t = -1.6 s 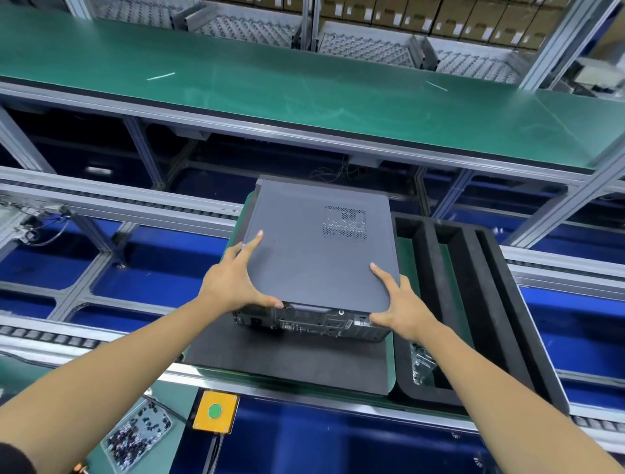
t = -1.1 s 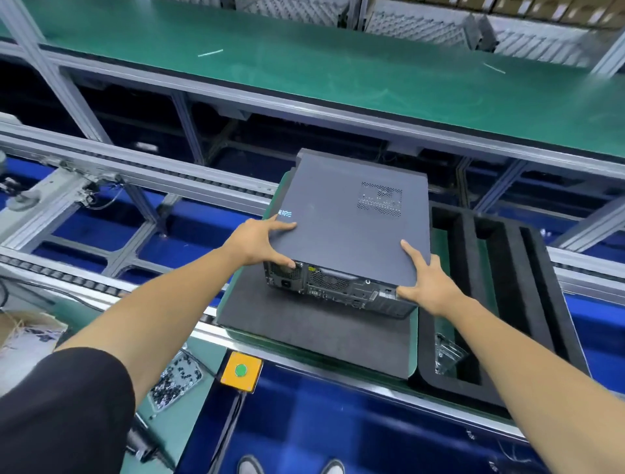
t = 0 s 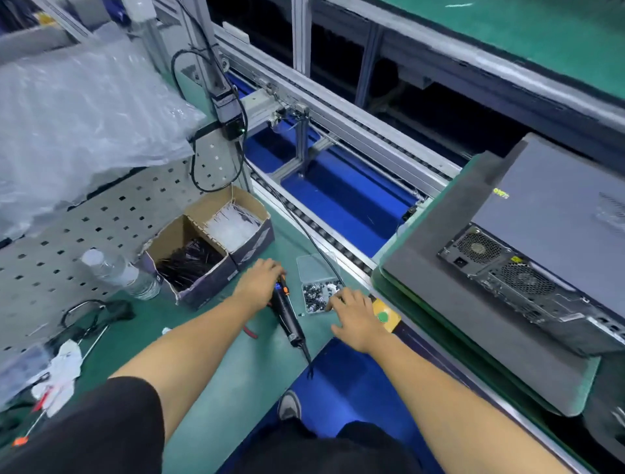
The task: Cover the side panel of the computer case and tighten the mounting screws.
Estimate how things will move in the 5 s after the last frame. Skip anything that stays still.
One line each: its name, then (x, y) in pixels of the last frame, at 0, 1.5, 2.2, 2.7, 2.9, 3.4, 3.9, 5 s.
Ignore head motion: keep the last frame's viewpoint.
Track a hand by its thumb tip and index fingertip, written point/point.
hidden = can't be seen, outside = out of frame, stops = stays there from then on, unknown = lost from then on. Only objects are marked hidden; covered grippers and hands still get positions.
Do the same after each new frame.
orange-handled screwdriver: (281, 287) (383, 274) (373, 300) (377, 306) (376, 308) (373, 313) (382, 307) (492, 305)
small mounting screw: hidden hidden hidden hidden hidden hidden (351, 273) (478, 265)
left hand: (274, 289)/(284, 272) (370, 277)/(370, 272) (327, 293)/(330, 293) (333, 286)/(331, 291) (326, 291)/(329, 289) (333, 292)/(334, 289) (355, 280)/(351, 277) (483, 259)/(479, 256)
right hand: (333, 322)/(331, 307) (389, 292)/(392, 297) (378, 317)/(378, 321) (380, 323)/(379, 327) (380, 326)/(379, 329) (375, 331)/(373, 335) (387, 324)/(382, 330) (496, 319)/(491, 331)

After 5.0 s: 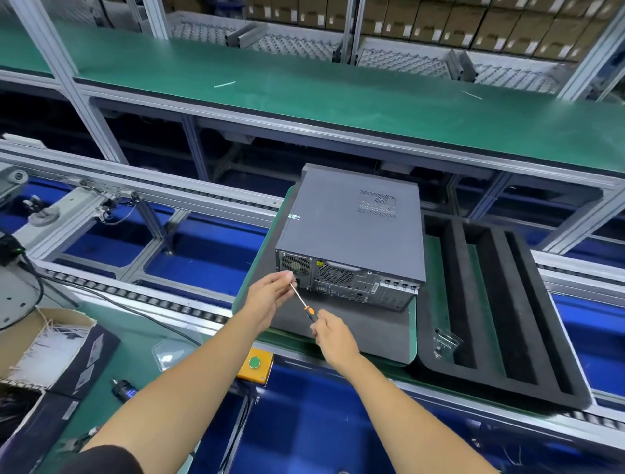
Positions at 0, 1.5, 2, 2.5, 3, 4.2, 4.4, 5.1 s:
orange-handled screwdriver: (310, 311) (312, 299) (312, 298) (309, 305) (313, 296) (306, 299) (312, 290) (313, 291)
small mounting screw: (291, 282) (315, 262) stops
left hand: (290, 277)/(292, 275) (318, 259)/(321, 268) (318, 261)/(323, 272) (320, 267)/(320, 271) (318, 270)/(297, 264) (315, 272)/(302, 266) (315, 274)/(299, 262) (319, 275)/(309, 269)
right hand: (318, 321)/(315, 333) (308, 315)/(305, 315) (306, 313)/(303, 315) (306, 305)/(298, 308) (307, 299)/(305, 304) (307, 296)/(294, 299) (302, 297)/(296, 301) (306, 299)/(302, 300)

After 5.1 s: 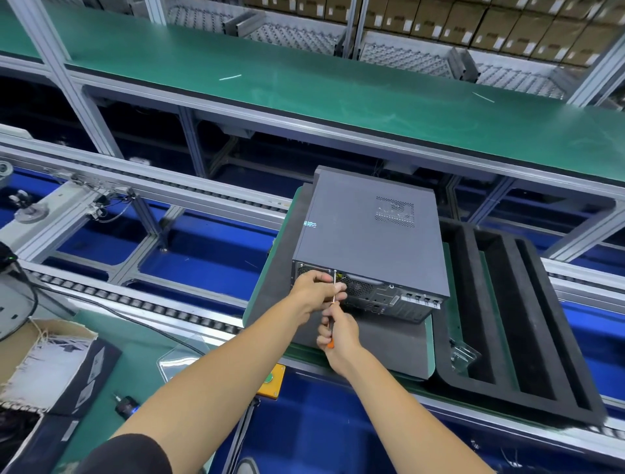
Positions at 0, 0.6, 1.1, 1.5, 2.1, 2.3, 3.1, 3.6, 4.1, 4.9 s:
orange-handled screwdriver: (334, 306) (330, 311) (329, 313) (325, 312) (251, 335) (251, 342) (266, 345) (276, 346) (323, 334) (406, 337)
small mounting screw: hidden hidden hidden hidden hidden hidden hidden hidden (311, 296) (394, 301)
left hand: (340, 289)/(329, 282) (343, 284)/(327, 276) (336, 285)/(324, 278) (333, 284)/(326, 277) (198, 376)/(202, 372) (208, 375)/(209, 373) (214, 374)/(211, 382) (211, 370)/(212, 368) (311, 292)/(313, 296) (400, 295)/(397, 300)
right hand: (327, 313)/(323, 315) (330, 310)/(319, 312) (324, 312)/(318, 316) (322, 313)/(315, 317) (254, 348)/(250, 350) (256, 352)/(252, 354) (267, 352)/(265, 362) (278, 354)/(275, 360) (325, 341)/(325, 349) (408, 346)/(408, 352)

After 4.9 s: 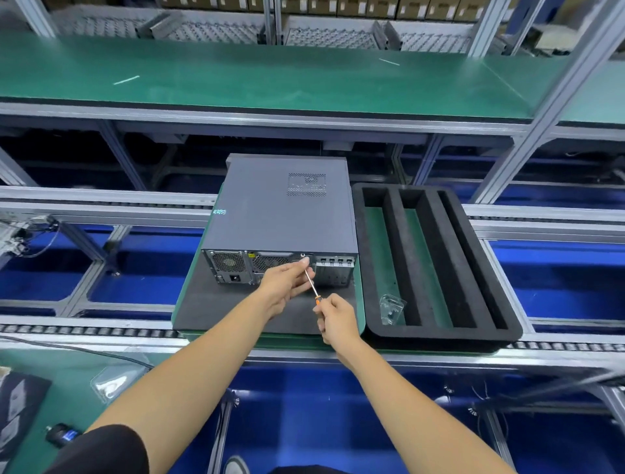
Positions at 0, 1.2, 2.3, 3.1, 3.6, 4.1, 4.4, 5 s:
orange-handled screwdriver: (318, 299) (351, 289) (348, 289) (344, 294) (343, 293) (346, 293) (346, 290) (341, 300)
small mounting screw: (305, 269) (348, 258) stops
left hand: (308, 261)/(309, 267) (349, 256)/(350, 262) (354, 265)/(341, 262) (344, 268)/(329, 260) (341, 273)/(330, 262) (346, 268)/(328, 264) (343, 268)/(325, 262) (347, 270)/(350, 272)
right hand: (322, 307)/(320, 313) (351, 298)/(348, 304) (343, 297)/(335, 302) (343, 288)/(328, 298) (343, 289)/(334, 299) (341, 294)/(333, 299) (342, 291)/(344, 302) (344, 291)/(335, 299)

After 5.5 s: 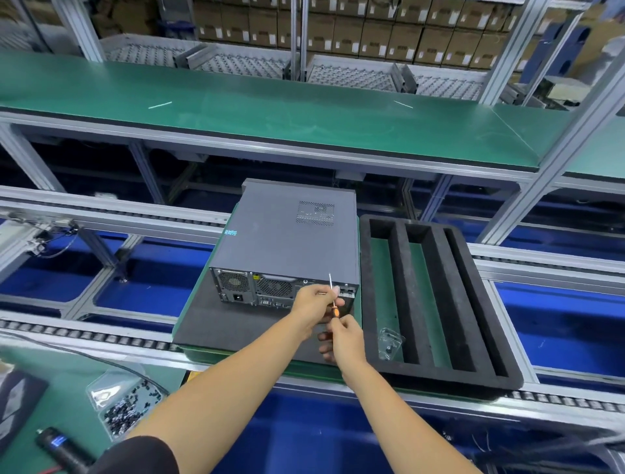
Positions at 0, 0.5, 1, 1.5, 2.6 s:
orange-handled screwdriver: (336, 310) (247, 341) (153, 389) (152, 393) (90, 452)
left hand: (336, 289)/(337, 295) (247, 323)/(252, 329) (176, 397)/(192, 388) (176, 400)/(189, 392) (76, 430)/(49, 417)
right hand: (333, 323)/(330, 329) (276, 353)/(270, 355) (219, 389)/(210, 387) (206, 403)/(205, 397) (139, 431)/(134, 429)

